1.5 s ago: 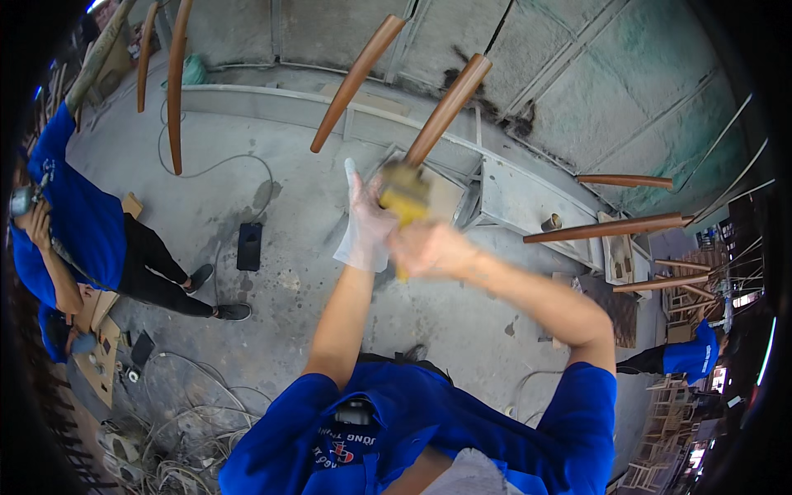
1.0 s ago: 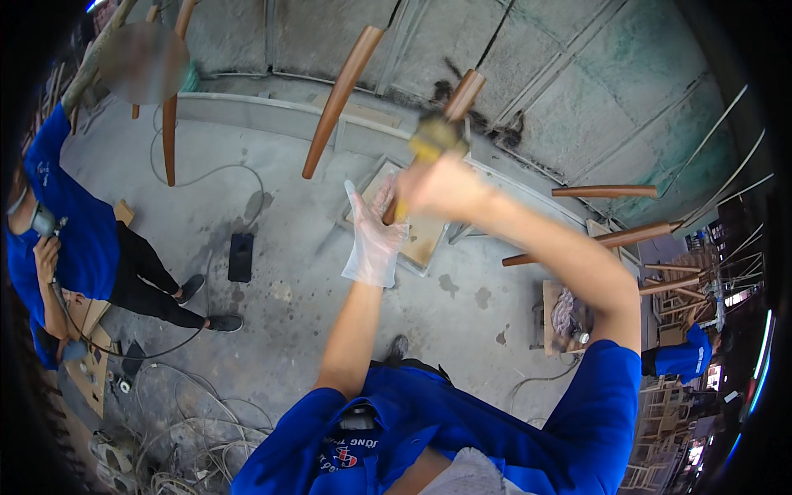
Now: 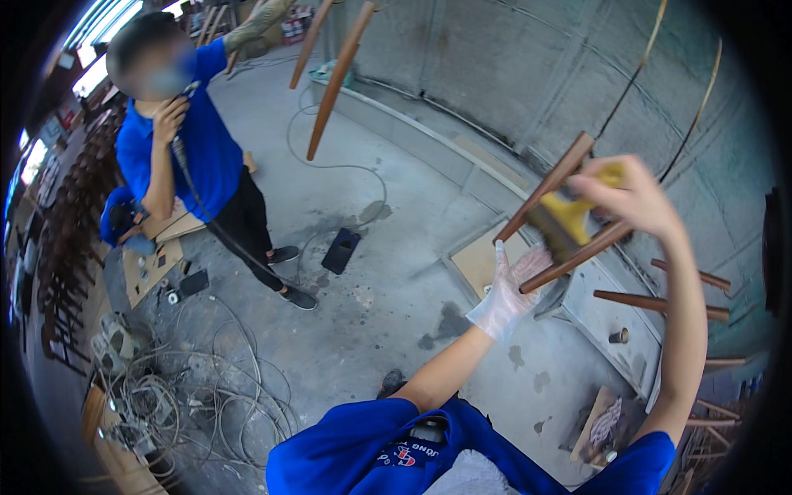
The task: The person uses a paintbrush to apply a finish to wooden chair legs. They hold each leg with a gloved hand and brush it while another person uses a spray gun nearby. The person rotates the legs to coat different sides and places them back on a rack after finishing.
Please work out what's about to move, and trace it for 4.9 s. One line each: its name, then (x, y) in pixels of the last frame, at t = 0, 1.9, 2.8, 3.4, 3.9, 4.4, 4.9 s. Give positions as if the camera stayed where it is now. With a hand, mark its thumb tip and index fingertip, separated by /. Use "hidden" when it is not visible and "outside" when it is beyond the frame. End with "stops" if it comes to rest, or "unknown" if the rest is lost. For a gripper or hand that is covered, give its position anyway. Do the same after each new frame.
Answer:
yellow-handled paintbrush: (572, 210) (542, 273) (544, 157) (516, 156) (646, 89) (623, 133) (572, 144)
brown wooden chair leg: (578, 256) (600, 182) stops
brown wooden chair leg: (544, 188) (535, 204) (522, 165) (539, 147) (557, 176) (532, 156) (502, 136)
left hand: (498, 245)/(539, 250) (498, 254)/(529, 256) (474, 206)/(510, 210) (485, 205)/(516, 206) (479, 193)/(516, 201) (463, 184)/(498, 194) (445, 175)/(482, 180)
right hand: (584, 187)/(580, 197) (578, 288)/(573, 291) (542, 196)/(543, 191) (454, 175)/(454, 171) (685, 116)/(671, 112) (632, 165)/(624, 163) (570, 187)/(563, 191)

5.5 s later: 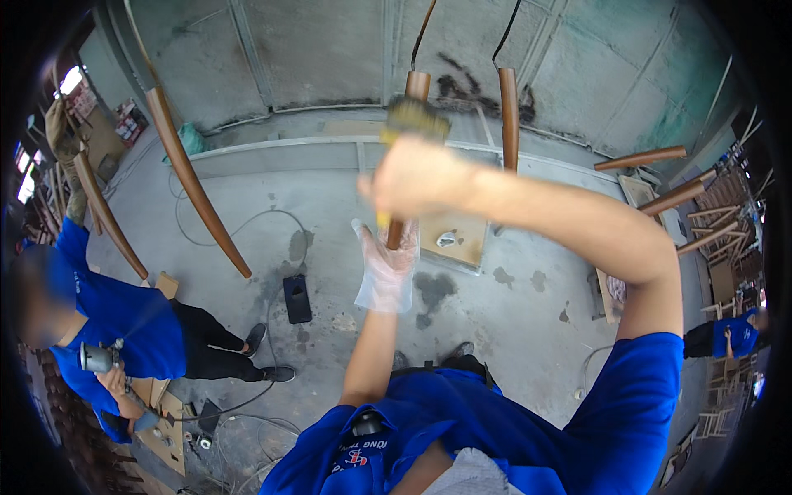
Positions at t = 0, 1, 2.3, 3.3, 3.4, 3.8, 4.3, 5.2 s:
yellow-handled paintbrush: (408, 134) (541, 352) (520, 382) (504, 364) (498, 360) (497, 355) (534, 332) (493, 342)
brown wooden chair leg: (510, 130) (510, 130) (557, 256) (539, 107) stops
brown wooden chair leg: (406, 155) (446, 202) (446, 202) (446, 202) (446, 202) (441, 88) (450, 180) (496, 359)
left hand: (360, 221)/(395, 202) (428, 130)/(437, 126) (602, 304)/(591, 275) (400, 116)/(424, 121) (401, 112)/(424, 117) (391, 118)/(421, 114) (430, 182)/(463, 173) (361, 298)/(426, 277)
right hand: (394, 194)/(396, 186) (558, 349)/(557, 353) (545, 396)/(533, 392) (535, 367)/(525, 372) (525, 361)/(515, 366) (513, 355)/(508, 363) (552, 350)/(549, 347) (543, 354)/(530, 353)

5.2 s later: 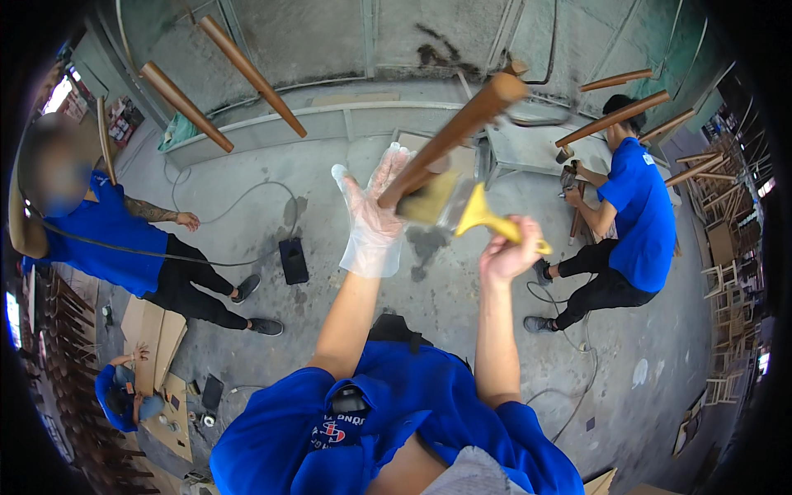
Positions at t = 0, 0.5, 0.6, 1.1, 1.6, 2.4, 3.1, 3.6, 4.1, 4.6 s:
yellow-handled paintbrush: (470, 210) (613, 226) (536, 161) (511, 3) (381, 123) (525, 164) (518, 125) (494, 173) (559, 192) (452, 102)
brown wooden chair leg: (510, 68) (510, 68) (510, 68) (510, 68) (510, 68) (510, 68) (510, 68) (510, 68) (552, 79) (469, 72)
brown wooden chair leg: (448, 139) (477, 141) (486, 133) (446, 77) (433, 75) (446, 120) (431, 107) (368, 121) (443, 62) (443, 62)
left hand: (337, 172)/(397, 154) (380, 172)/(436, 169) (394, 169)/(447, 166) (379, 133)/(420, 129) (345, 111)/(379, 108) (405, 128)/(432, 133) (383, 111)/(415, 114) (372, 117)/(406, 119) (472, 109)/(502, 114) (444, 108)/(480, 112)
right hand: (525, 220)/(510, 222) (591, 270)/(587, 257) (520, 220)/(531, 215) (505, 19)/(513, 22) (405, 135)/(405, 136) (537, 184)/(529, 186) (542, 146)/(531, 147) (503, 175)/(501, 181) (569, 201)/(567, 203) (439, 132)/(447, 124)

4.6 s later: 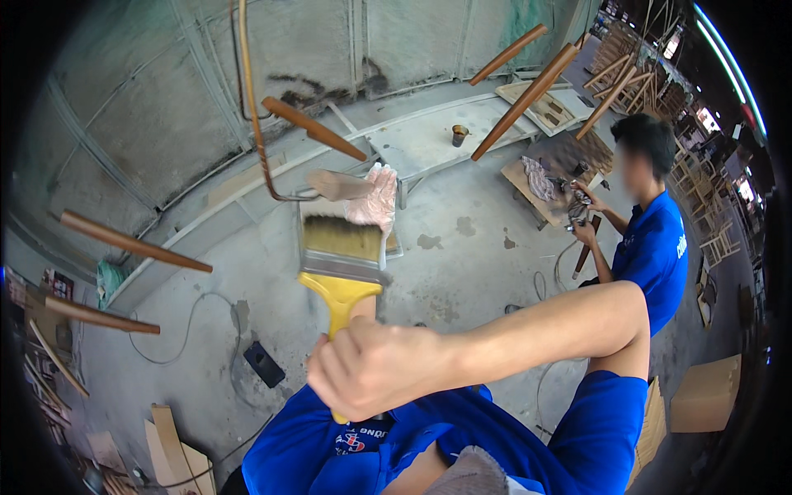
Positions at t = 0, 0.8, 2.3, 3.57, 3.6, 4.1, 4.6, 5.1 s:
yellow-handled paintbrush: (340, 287) (339, 258) (434, 248) (430, 274) (427, 274) (415, 243) (425, 231) (436, 248)
brown wooden chair leg: (340, 186) (236, 195) (389, 206) (404, 189) (405, 189) (403, 180) (409, 167) (423, 181)
brown wooden chair leg: (312, 127) (312, 127) (312, 193) (334, 152) (338, 153) (305, 157) stops
left hand: (332, 192)/(375, 174) (267, 239)/(302, 214) (353, 181)/(343, 163) (389, 176)/(384, 162) (396, 176)/(393, 162) (433, 178)/(419, 159) (427, 173)/(415, 152) (456, 194)/(439, 170)
right hand: (347, 352)/(350, 340) (354, 250)/(356, 251) (433, 260)/(433, 256) (452, 303)/(442, 294) (449, 302)/(439, 293) (425, 266)/(416, 259) (418, 249)/(420, 242) (441, 275)/(436, 265)

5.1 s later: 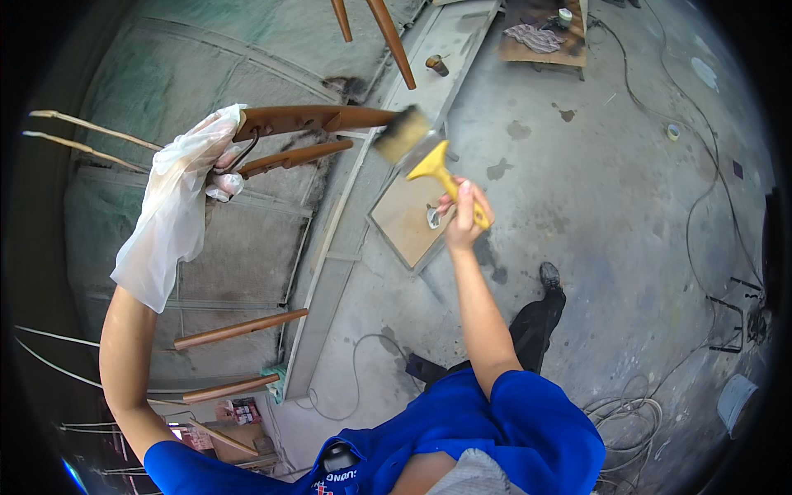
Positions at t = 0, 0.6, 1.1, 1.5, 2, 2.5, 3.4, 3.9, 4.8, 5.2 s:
yellow-handled paintbrush: (428, 161) (375, 160) (372, 111) (432, 195) (577, 227) (667, 123) (669, 71) (664, 30) (645, 14) hidden
brown wooden chair leg: (319, 119) (323, 117) (269, 138) (306, 168) (305, 149) outside stops
left hand: (229, 119)/(237, 114) (234, 122)/(243, 116) (232, 138)/(243, 131) (231, 155)/(241, 150) (206, 141)/(206, 147) (366, 15)/outside outside (551, 86)/(552, 104) (539, 18)/(543, 28) (588, 50)/(595, 63)
right hand: (460, 185)/(449, 178) (402, 184)/(391, 178) (448, 112)/(423, 121) (443, 169)/(443, 176) (590, 210)/(588, 216) (687, 119)/(684, 126) (667, 57)/(670, 69) (660, 23)/(665, 30) (641, 11)/(643, 13) unknown

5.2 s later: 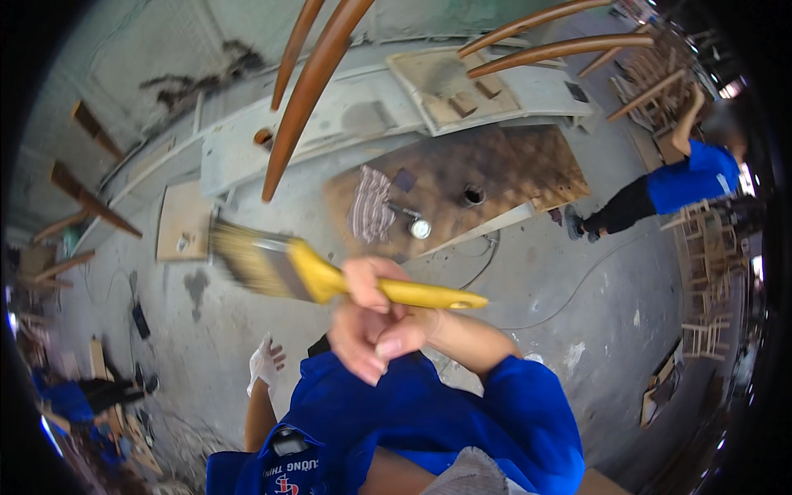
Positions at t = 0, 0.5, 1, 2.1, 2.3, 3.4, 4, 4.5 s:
yellow-handled paintbrush: (319, 275) outside hidden hidden hidden (109, 386) (173, 329) (161, 346)
left hand: (269, 340)/(276, 342) (302, 455)/(312, 452) (294, 482)/(303, 477) (224, 448)/(235, 443) (221, 446)/(232, 441) (208, 446)/(215, 443) (133, 408)/(142, 408) (97, 353)/(105, 350)

